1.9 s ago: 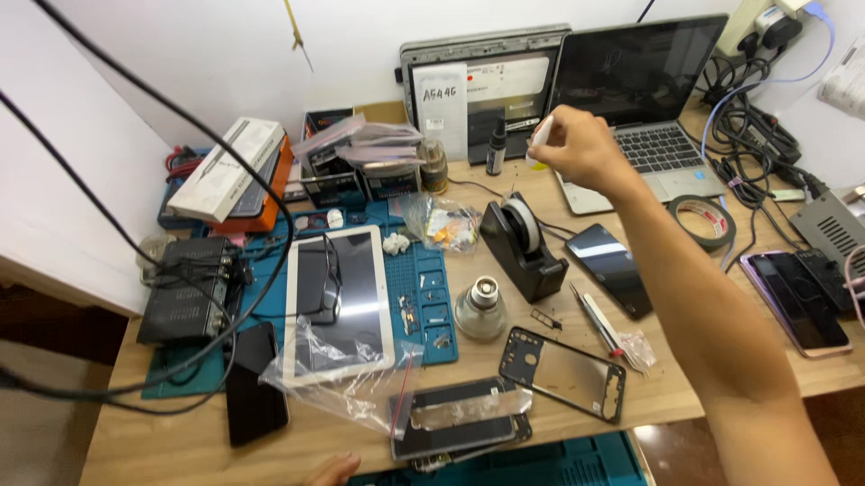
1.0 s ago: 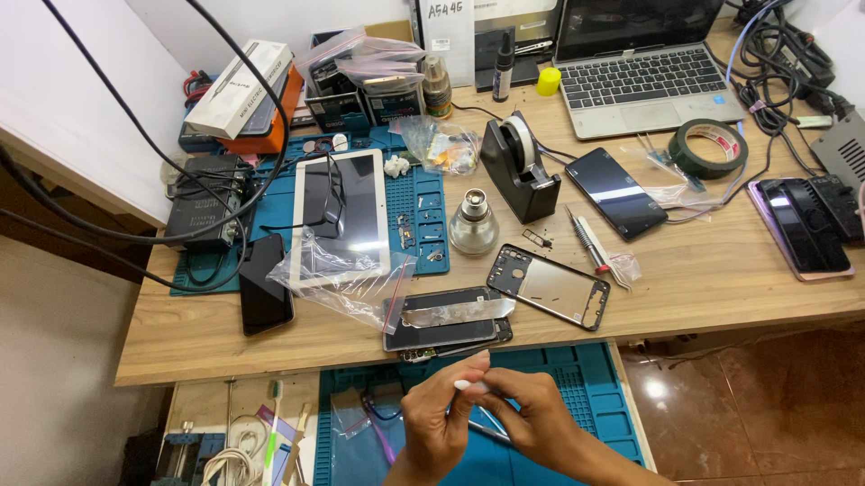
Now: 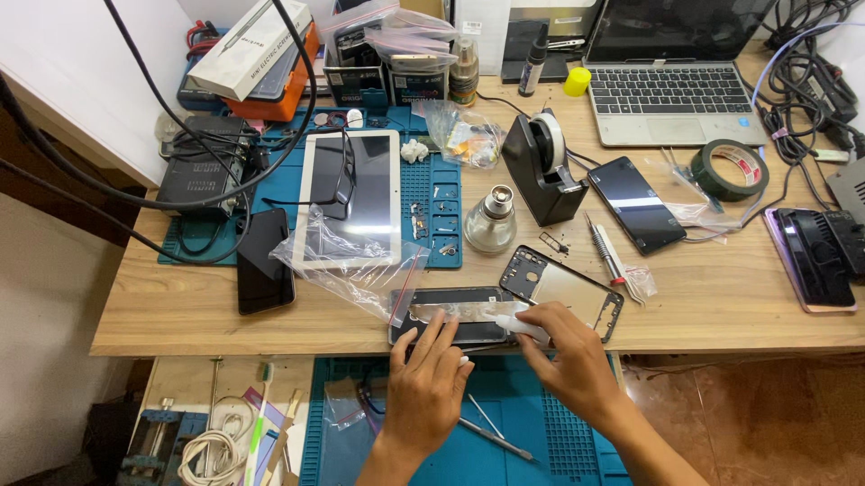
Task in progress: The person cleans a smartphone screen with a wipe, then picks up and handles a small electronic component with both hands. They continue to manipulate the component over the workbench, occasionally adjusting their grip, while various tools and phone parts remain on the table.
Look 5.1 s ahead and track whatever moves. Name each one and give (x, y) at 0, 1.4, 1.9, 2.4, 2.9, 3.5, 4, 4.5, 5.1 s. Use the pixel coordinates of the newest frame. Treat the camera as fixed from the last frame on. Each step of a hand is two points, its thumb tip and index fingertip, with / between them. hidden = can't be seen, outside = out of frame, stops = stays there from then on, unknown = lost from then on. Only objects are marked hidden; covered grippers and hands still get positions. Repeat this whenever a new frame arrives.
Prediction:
small white glue bottle: (522, 327) (526, 314) (524, 314) (523, 313) (524, 314) (524, 313) (523, 313) (542, 311) (528, 343)
left hand: (471, 362)/(464, 361) (470, 362)/(465, 360) (470, 362)/(465, 361) (472, 364)/(467, 361) (471, 364)/(468, 361) (472, 363)/(469, 360) (473, 365)/(469, 362) (474, 364)/(470, 357) (460, 364)/(471, 345)
right hand: (520, 340)/(519, 316) (524, 320)/(521, 299) (523, 321)/(519, 298) (523, 323)/(519, 298) (523, 324)/(519, 297) (523, 322)/(518, 297) (524, 322)/(519, 297) (532, 318)/(531, 295) (527, 360)/(522, 328)

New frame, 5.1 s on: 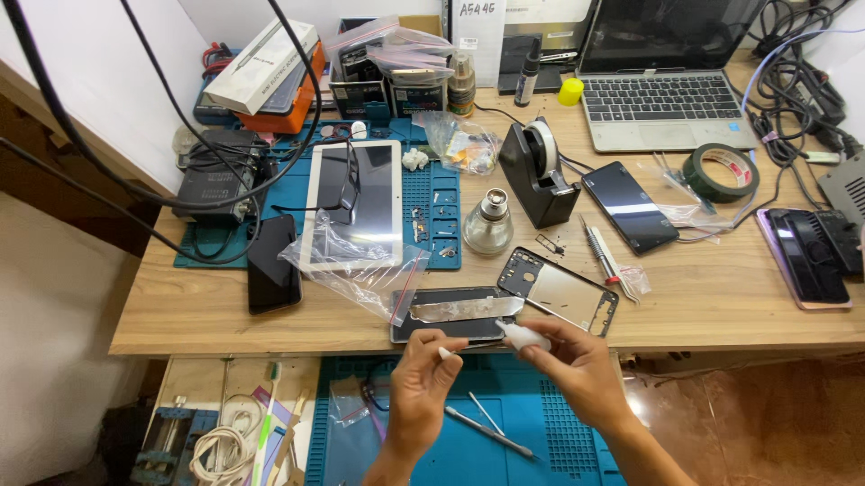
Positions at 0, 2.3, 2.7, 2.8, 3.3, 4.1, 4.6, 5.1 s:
small white glue bottle: (523, 337) (547, 86) (543, 93) stops
white glue bottle cap: (445, 354) (554, 70) stops
right hand: (522, 354)/(517, 323) (546, 90)/(552, 92) (565, 82)/(576, 69) (594, 84)/(595, 78) (583, 320)/(580, 312) (570, 305)/(571, 303) (567, 299)/(571, 303) (579, 348)/(582, 340)

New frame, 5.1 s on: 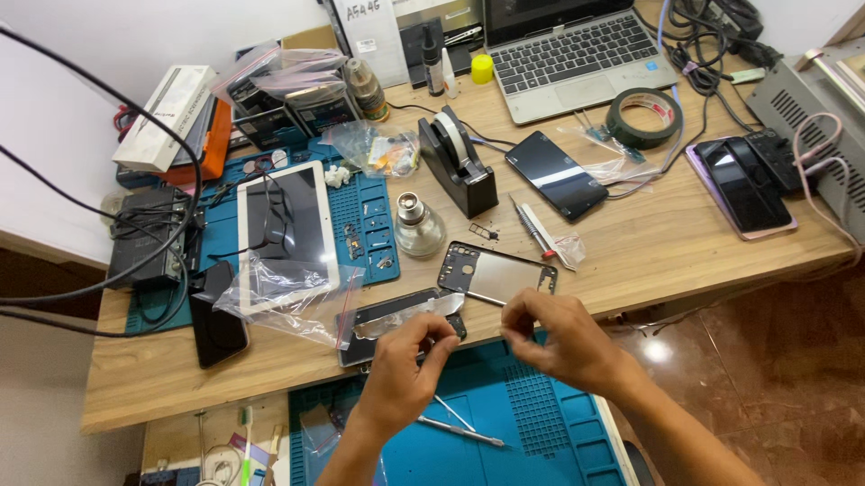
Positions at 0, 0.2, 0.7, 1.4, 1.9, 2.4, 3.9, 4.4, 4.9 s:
tiny dark electronic component: (454, 337) (436, 359) (420, 367) (418, 358) (430, 367) (439, 350) (427, 239) (432, 231) (437, 232)
left hand: (457, 342)/(457, 340) (437, 364)/(436, 358) (419, 373)/(417, 366) (414, 363)/(417, 354) (430, 375)/(404, 343) (441, 360)/(416, 329) (430, 245)/(423, 222) (429, 234)/(426, 225) (436, 231)/(434, 225)
right hand: (506, 340)/(504, 332) (474, 368)/(472, 368) (447, 378)/(451, 386) (468, 375)/(468, 370) (457, 368)/(454, 366) (444, 355)/(443, 350) (444, 246)/(444, 240) (441, 238)/(442, 235) (447, 242)/(449, 235)

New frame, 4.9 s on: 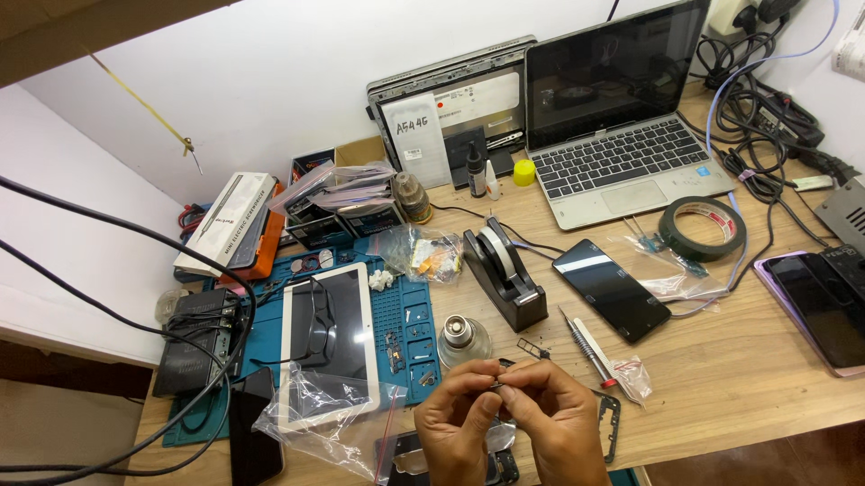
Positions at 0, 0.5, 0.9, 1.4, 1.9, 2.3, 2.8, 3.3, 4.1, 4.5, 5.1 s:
tiny dark electronic component: (495, 385) (497, 392) (497, 397) (487, 391) (493, 384) (489, 386) (486, 393) (472, 387) (484, 389) (494, 389) (495, 393)
left hand: (496, 392)/(493, 382) (492, 400)/(488, 392) (491, 405)/(494, 398) (474, 400)/(488, 401) (494, 395)/(490, 380) (471, 382)/(470, 379) (482, 391)/(481, 388) (455, 384)/(457, 378) (463, 383)/(466, 377) (474, 386)/(474, 378) (479, 391)/(472, 382)
right hand: (504, 392)/(506, 384) (509, 396)/(512, 390) (502, 401)/(501, 397) (496, 402)/(494, 396) (502, 391)/(503, 381) (502, 392)/(525, 383) (492, 404)/(519, 393) (474, 404)/(474, 387) (492, 393)/(493, 388) (504, 395)/(505, 389) (502, 400)/(506, 395)

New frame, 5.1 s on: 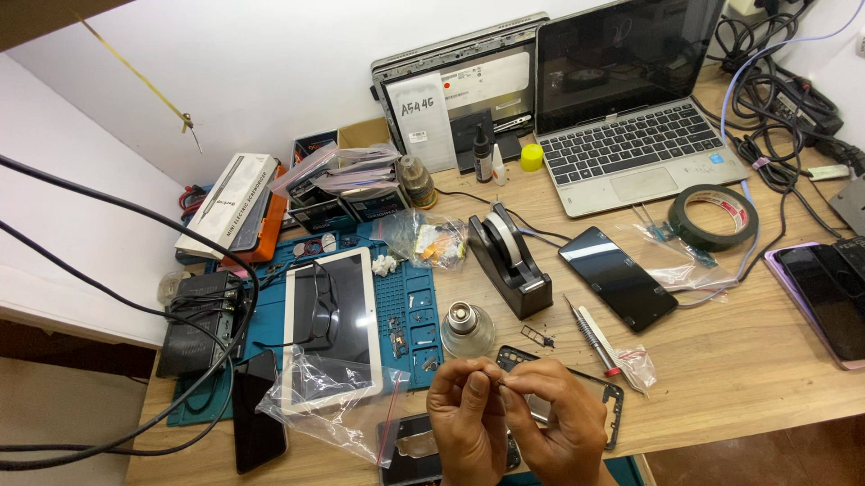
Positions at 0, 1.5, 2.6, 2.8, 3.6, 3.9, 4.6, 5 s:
left hand: (481, 377)/(475, 368) (482, 369)/(466, 350) stops

